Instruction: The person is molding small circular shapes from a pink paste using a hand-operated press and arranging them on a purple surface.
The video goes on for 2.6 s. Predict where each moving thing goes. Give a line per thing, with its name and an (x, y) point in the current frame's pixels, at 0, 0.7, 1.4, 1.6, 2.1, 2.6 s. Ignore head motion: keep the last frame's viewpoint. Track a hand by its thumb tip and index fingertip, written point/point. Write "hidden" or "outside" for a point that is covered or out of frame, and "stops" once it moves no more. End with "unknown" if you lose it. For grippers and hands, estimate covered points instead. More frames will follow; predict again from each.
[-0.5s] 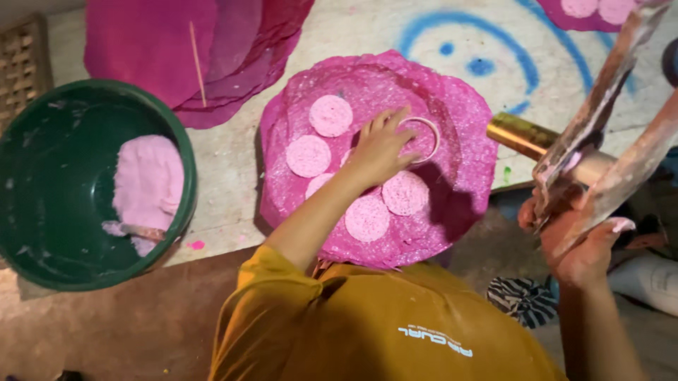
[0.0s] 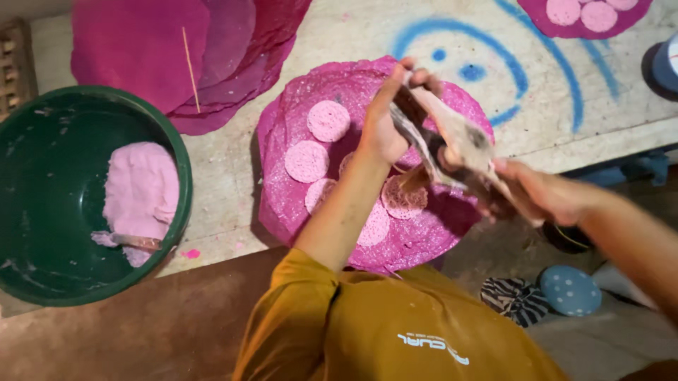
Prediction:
wooden hand press with brass cylinder: (458, 150) (435, 120) (433, 120) (428, 114) (449, 110) (512, 98)
left hand: (394, 68)/(413, 66) (356, 75)/(365, 88) (359, 74)/(366, 86) (357, 60)/(364, 75) (395, 91)/(398, 97) (389, 162)/(399, 133)
right hand: (498, 164)/(486, 197) (458, 129)/(474, 141) (458, 127)/(475, 142) (456, 120)/(458, 129) (484, 122)/(477, 141) (538, 126)/(515, 158)

